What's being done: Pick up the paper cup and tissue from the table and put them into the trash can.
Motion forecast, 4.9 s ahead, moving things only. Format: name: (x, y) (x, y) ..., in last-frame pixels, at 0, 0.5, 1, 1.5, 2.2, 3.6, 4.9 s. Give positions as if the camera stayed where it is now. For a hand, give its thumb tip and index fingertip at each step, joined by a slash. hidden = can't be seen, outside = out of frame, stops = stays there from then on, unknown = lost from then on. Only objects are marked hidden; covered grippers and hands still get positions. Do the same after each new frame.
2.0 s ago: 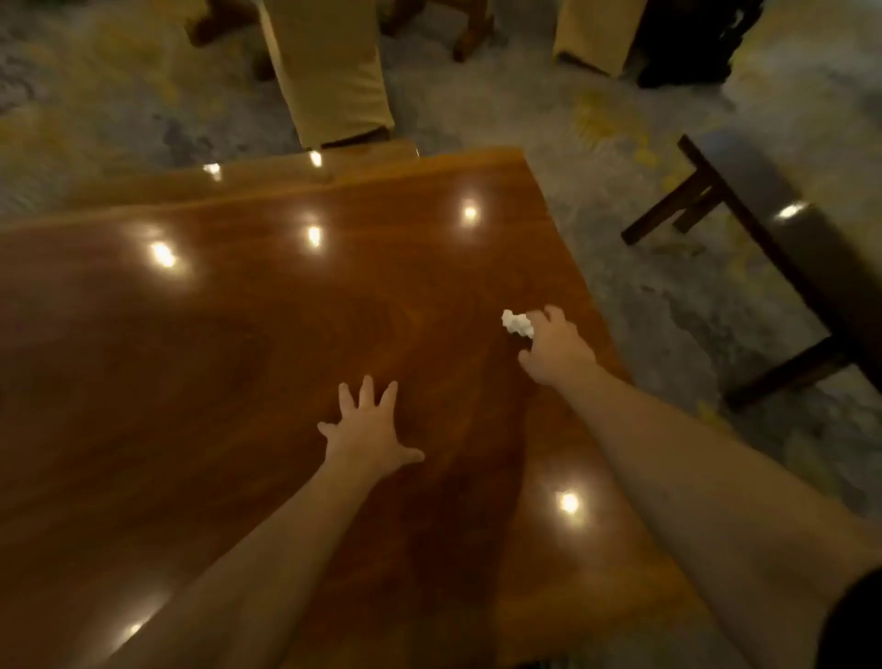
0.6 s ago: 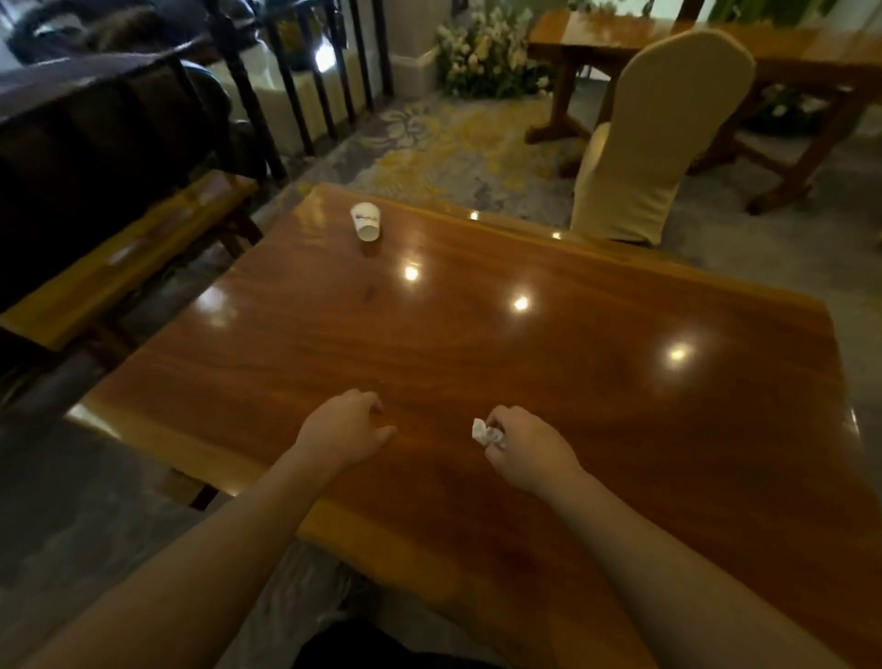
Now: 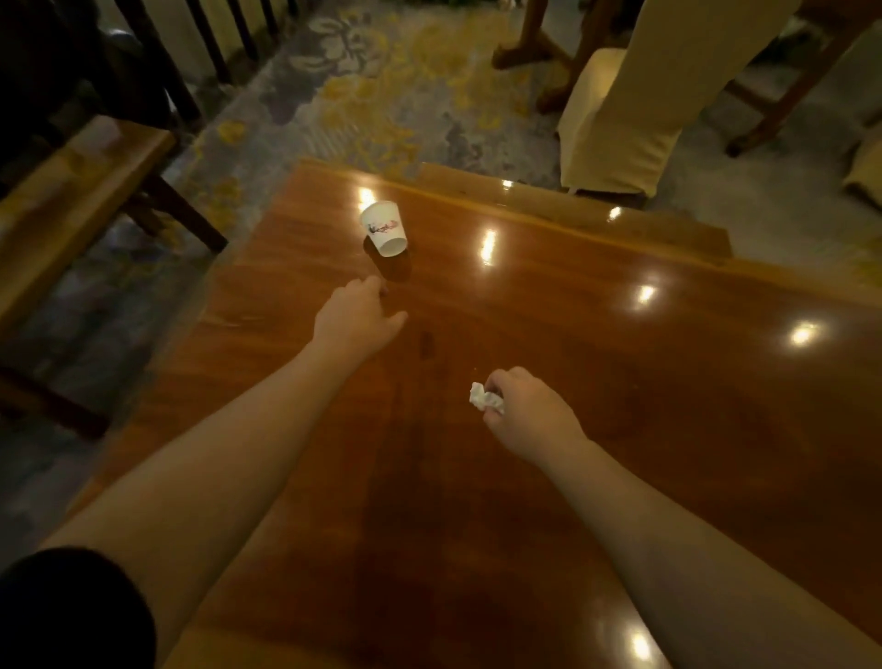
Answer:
crumpled white tissue: (485, 399) (464, 388) (466, 398) (605, 580) outside outside outside
white paper cup with red print: (384, 228) (375, 221) (389, 293) (473, 518) outside outside outside
left hand: (406, 312)/(383, 289) (403, 227)/(354, 227) (413, 313)/(368, 284) (529, 582)/(450, 510) outside outside outside
right hand: (484, 406)/(484, 386) (472, 395)/(468, 367) (487, 409)/(465, 377) (620, 593)/(608, 569) outside outside outside

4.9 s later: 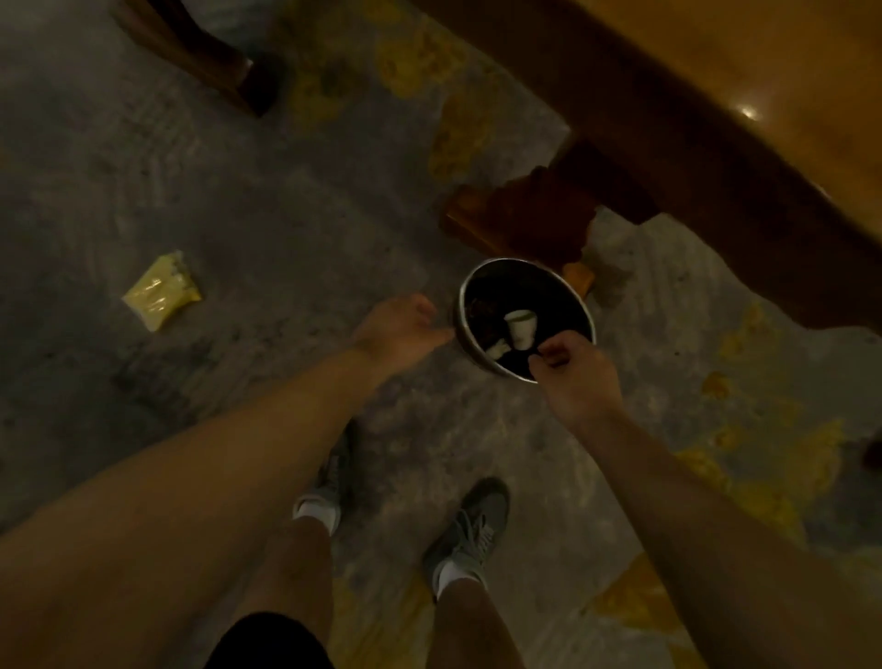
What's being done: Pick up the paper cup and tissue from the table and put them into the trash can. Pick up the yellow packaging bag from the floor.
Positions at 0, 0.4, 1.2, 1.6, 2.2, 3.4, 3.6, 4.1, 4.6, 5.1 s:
yellow packaging bag: (161, 291) (161, 291) (161, 291) (161, 291) (157, 286) outside outside outside hidden outside
left hand: (455, 330)/(434, 318) (262, 373)/(249, 363) outside outside (123, 322)/(97, 288) outside outside outside unknown
right hand: (531, 357)/(539, 353) (400, 374)/(405, 367) outside (63, 228)/(76, 226) (172, 292)/(171, 278) outside outside outside unknown

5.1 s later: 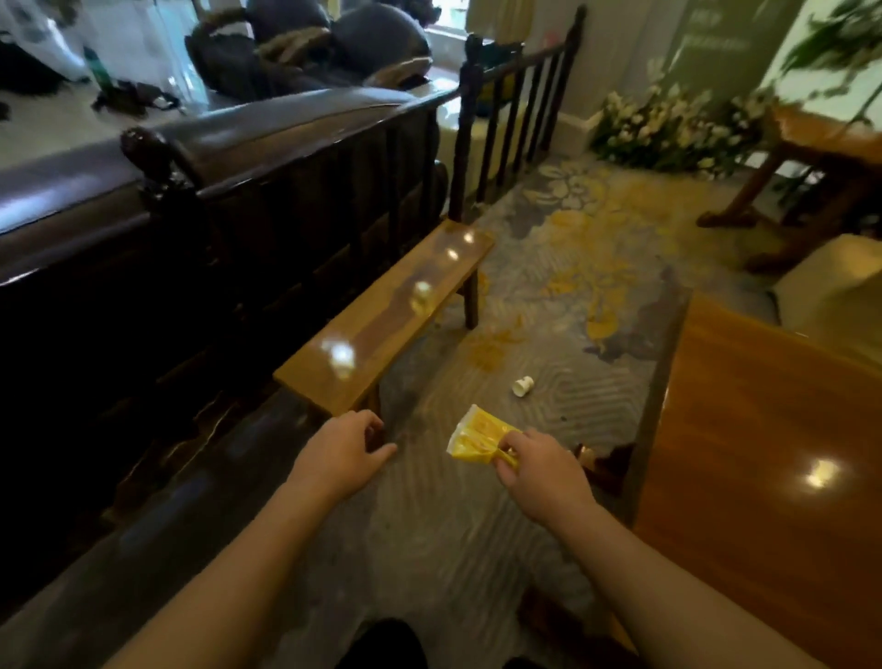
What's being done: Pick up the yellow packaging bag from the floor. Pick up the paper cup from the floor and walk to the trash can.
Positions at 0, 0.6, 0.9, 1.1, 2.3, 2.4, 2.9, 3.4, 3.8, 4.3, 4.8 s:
yellow packaging bag: (482, 436) (559, 323) (590, 308) (592, 313) (544, 374) (549, 362) (607, 257) (697, 267) (743, 560) outside hidden
white paper cup with red print: (522, 386) (522, 386) (522, 386) (522, 386) (521, 378) (524, 368) (589, 253) (663, 255) (738, 467) outside outside
left hand: (396, 449)/(386, 427) (510, 326)/(503, 316) (554, 316)/(548, 311) (558, 327)/(553, 324) (514, 379)/(524, 370) (516, 370)/(527, 360) (579, 259)/(594, 242) (645, 263)/(683, 242) (692, 465)/(802, 461) outside unknown
right hand: (493, 461)/(501, 450) (559, 345)/(566, 344) (590, 322)/(595, 323) (592, 327)/(596, 328) (544, 381)/(547, 383) (549, 369)/(552, 372) (602, 267)/(608, 271) (684, 282)/(697, 286) (699, 567)/(721, 590) outside unknown

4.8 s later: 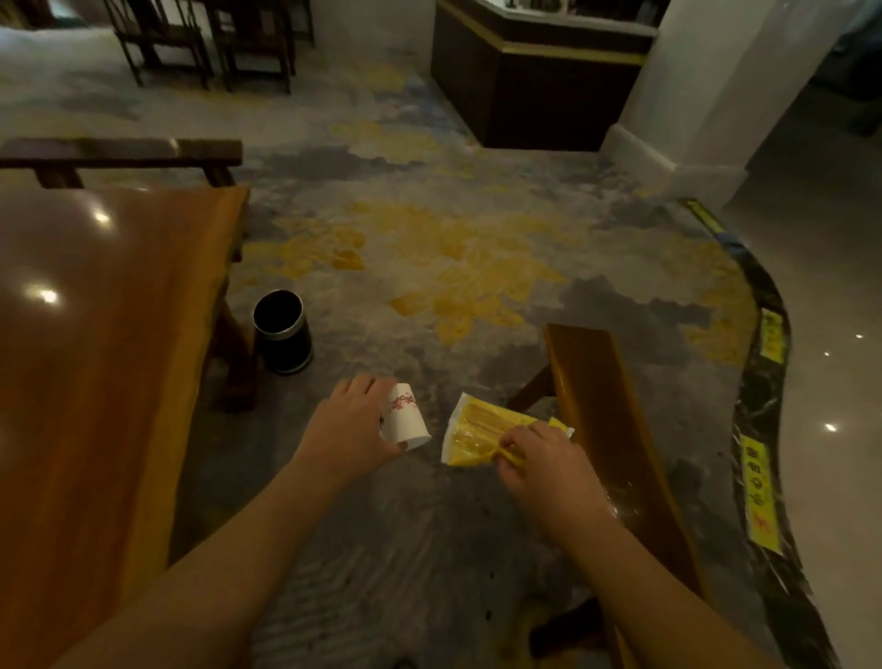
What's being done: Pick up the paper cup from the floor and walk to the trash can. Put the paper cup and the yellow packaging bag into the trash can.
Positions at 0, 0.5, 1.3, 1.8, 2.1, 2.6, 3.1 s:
yellow packaging bag: (491, 433) (421, 307) (362, 204) (322, 199) (302, 216) (286, 255) (283, 294)
white paper cup with red print: (404, 418) (351, 336) (324, 249) (305, 239) (293, 246) (291, 279) (281, 312)
left hand: (408, 450)/(393, 385) (362, 349)/(337, 302) (338, 252)/(306, 229) (318, 235)/(285, 229) (306, 235)/(275, 244) (295, 265)/(278, 286) (290, 297)/(267, 321)
right hand: (497, 456)/(498, 438) (433, 325)/(434, 318) (373, 208)/(372, 207) (334, 200)/(333, 200) (314, 211)/(310, 213) (292, 247)/(292, 252) (288, 289)/(283, 290)

